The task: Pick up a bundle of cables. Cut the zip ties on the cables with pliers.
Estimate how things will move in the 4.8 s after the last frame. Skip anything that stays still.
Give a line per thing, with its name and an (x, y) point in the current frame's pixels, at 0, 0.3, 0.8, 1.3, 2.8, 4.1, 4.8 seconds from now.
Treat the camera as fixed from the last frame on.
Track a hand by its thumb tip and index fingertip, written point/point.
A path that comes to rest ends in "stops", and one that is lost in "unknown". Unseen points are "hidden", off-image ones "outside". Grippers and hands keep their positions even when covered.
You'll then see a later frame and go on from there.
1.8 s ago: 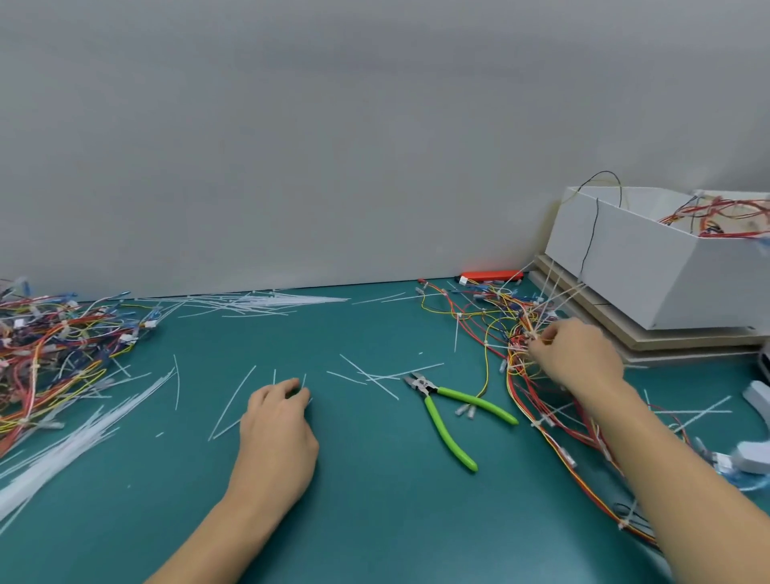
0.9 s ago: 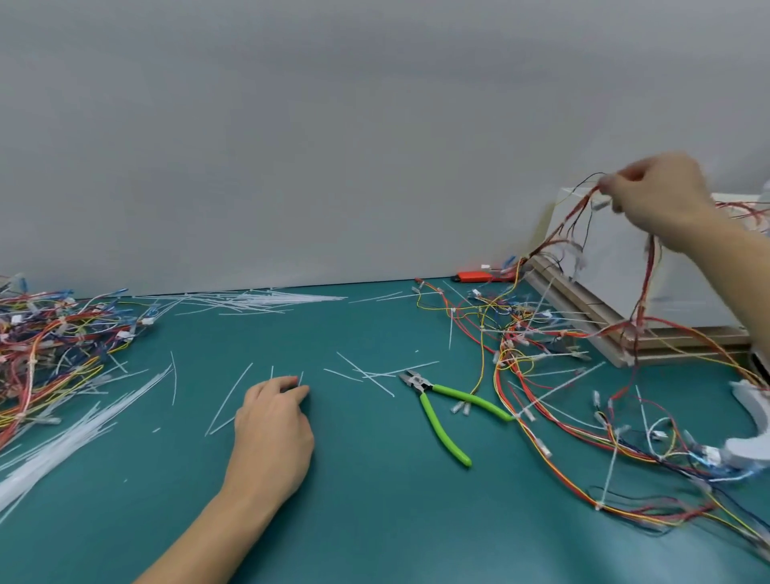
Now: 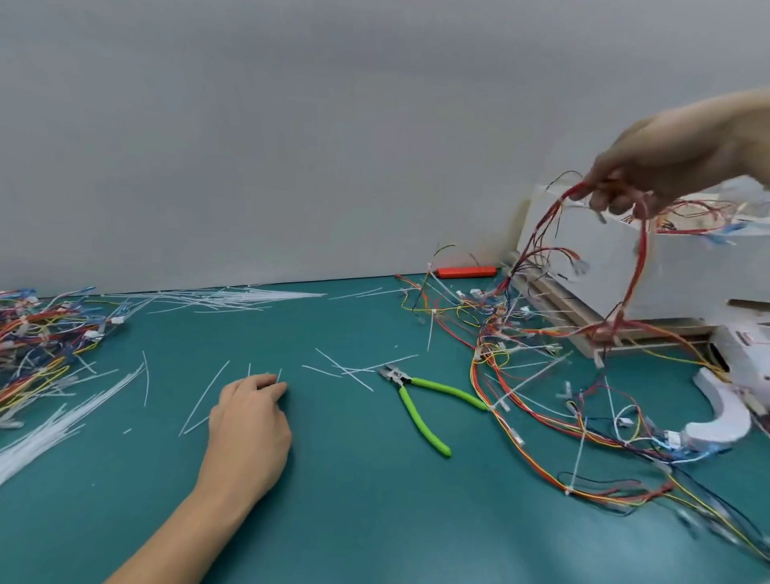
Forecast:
red and yellow cable bundle: (608, 199) (583, 268) (605, 264) (623, 253) hidden (288, 357) (263, 382)
right hand: (577, 188)/(571, 208) (554, 248)/(547, 254) (615, 299)/(668, 349) (624, 278)/(638, 310) unknown

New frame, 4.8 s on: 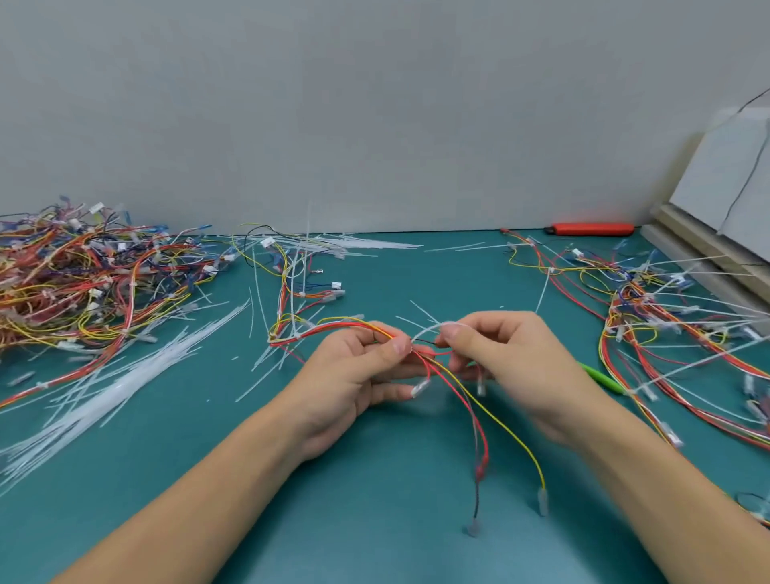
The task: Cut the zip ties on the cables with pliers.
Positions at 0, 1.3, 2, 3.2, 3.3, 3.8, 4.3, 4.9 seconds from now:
red and yellow cable bundle: (361, 325) (334, 280) (340, 275) (368, 289) (369, 289) (372, 291) (374, 293) (378, 294)
green-handled cutting pliers: (590, 376) (512, 298) (429, 341) (429, 347) (430, 346) (434, 348) stops
left hand: (411, 339)/(415, 344) (367, 317)/(373, 306) (365, 302)/(377, 295) (383, 329)/(400, 321) (383, 330)/(401, 321) (387, 334)/(401, 322) (388, 335)/(407, 323) (392, 337)/(408, 328)
right hand: (444, 326)/(438, 347) (521, 279)/(456, 298) (419, 379)/(415, 338) (423, 375)/(413, 333) (423, 369)/(415, 333) (422, 368)/(414, 315) (425, 361)/(427, 342) (423, 364)/(421, 324)

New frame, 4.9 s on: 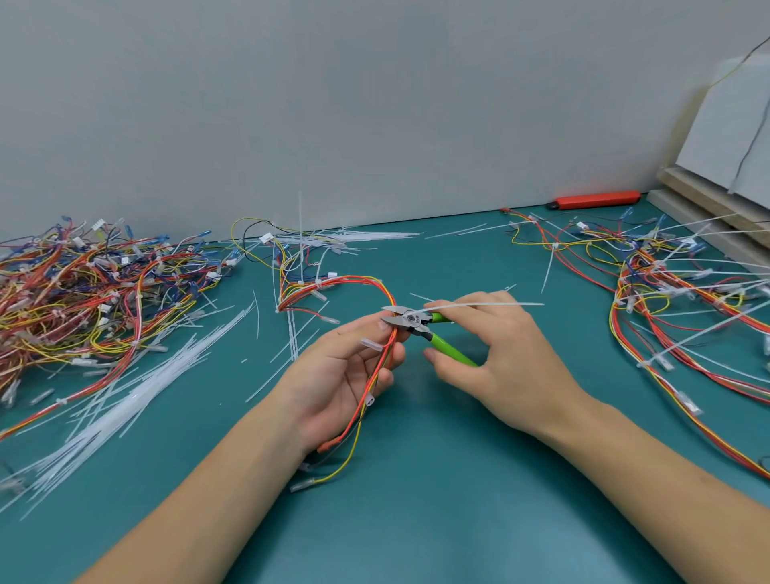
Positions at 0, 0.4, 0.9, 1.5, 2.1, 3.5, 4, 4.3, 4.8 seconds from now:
red and yellow cable bundle: (377, 285) (378, 287) (377, 288) (379, 287) (383, 287) (390, 296) stops
green-handled cutting pliers: (440, 334) (440, 334) (441, 334) (444, 336) (444, 336) (453, 343) stops
left hand: (394, 327)/(410, 316) (394, 327)/(411, 318) (395, 330)/(413, 322) (395, 328)/(413, 321) (399, 330)/(416, 324) (406, 340)/(424, 337) (408, 342)/(423, 335) (408, 340)/(424, 336) (414, 338)/(427, 335)
right hand: (429, 352)/(424, 311) (430, 350)/(431, 334) (429, 353)/(424, 316) (434, 347)/(434, 324) (434, 357)/(425, 315) (432, 343)/(462, 355) (437, 350)/(432, 338) (435, 349)/(438, 345) (438, 349)/(434, 336)

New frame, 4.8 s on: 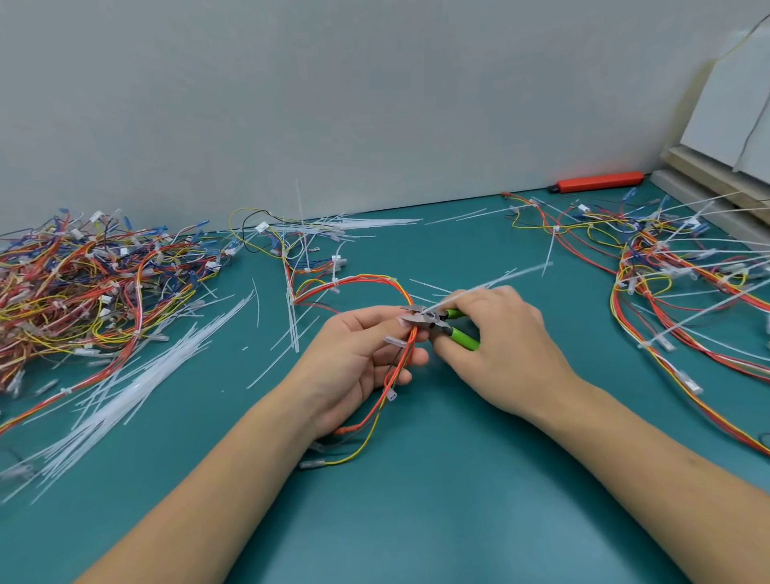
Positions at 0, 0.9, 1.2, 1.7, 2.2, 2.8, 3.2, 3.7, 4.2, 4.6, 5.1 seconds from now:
right hand: (437, 334)/(434, 321) (439, 335)/(432, 317) (441, 332)/(435, 317) (444, 335)/(467, 341) (442, 331)/(437, 315) (450, 334)/(467, 341) (447, 334)/(449, 325) (451, 337)/(465, 339) (453, 335)/(466, 337) (451, 335)/(477, 344) (451, 334)/(444, 321)

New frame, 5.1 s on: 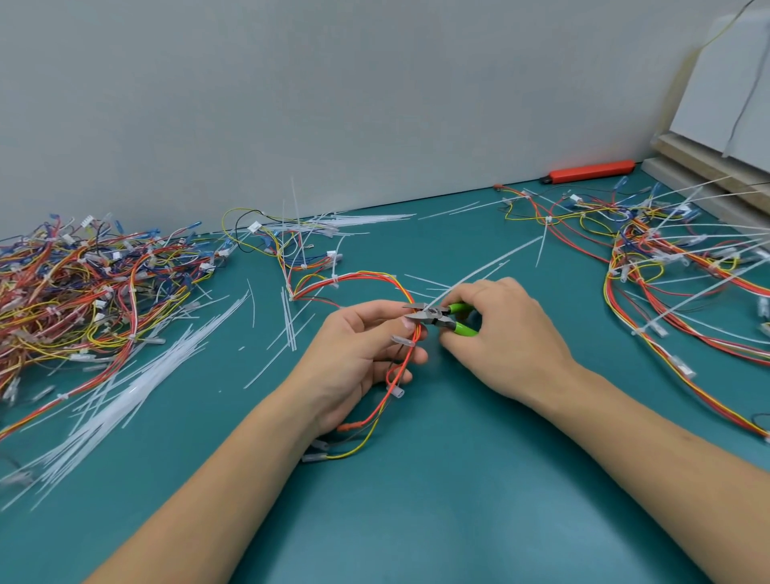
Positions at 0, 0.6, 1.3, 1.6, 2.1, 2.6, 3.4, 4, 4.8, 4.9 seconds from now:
right hand: (447, 327)/(440, 314) (443, 328)/(430, 306) (444, 328)/(477, 340) (438, 324)/(435, 310) (446, 328)/(467, 335) (443, 327)/(434, 314) (447, 328)/(472, 336) (446, 325)/(459, 324) (445, 324)/(441, 314) (448, 324)/(451, 322)

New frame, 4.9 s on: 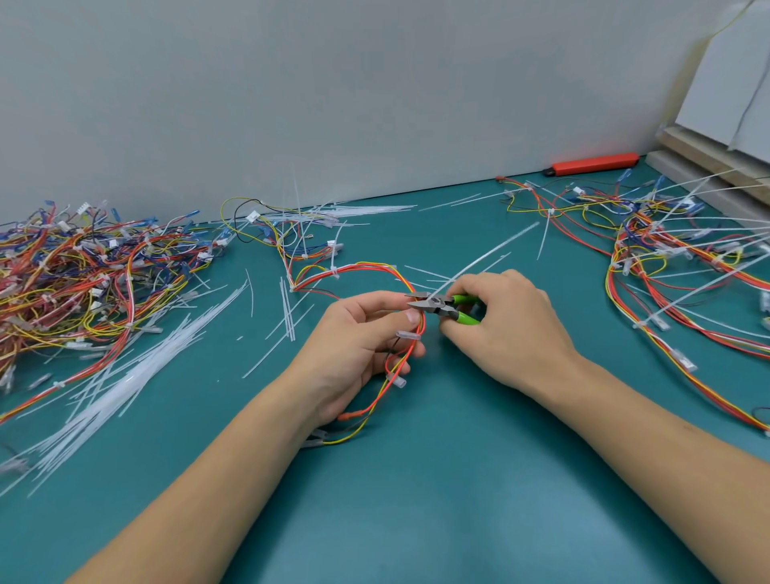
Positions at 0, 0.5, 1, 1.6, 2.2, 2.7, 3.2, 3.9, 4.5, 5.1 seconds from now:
right hand: (448, 316)/(451, 314) (445, 312)/(453, 312) (446, 314)/(442, 304) (442, 315)/(439, 296) (451, 317)/(482, 328) (446, 314)/(444, 301) (451, 317)/(476, 327) (445, 318)/(444, 311) (446, 319)/(468, 326) (448, 321)/(450, 305)

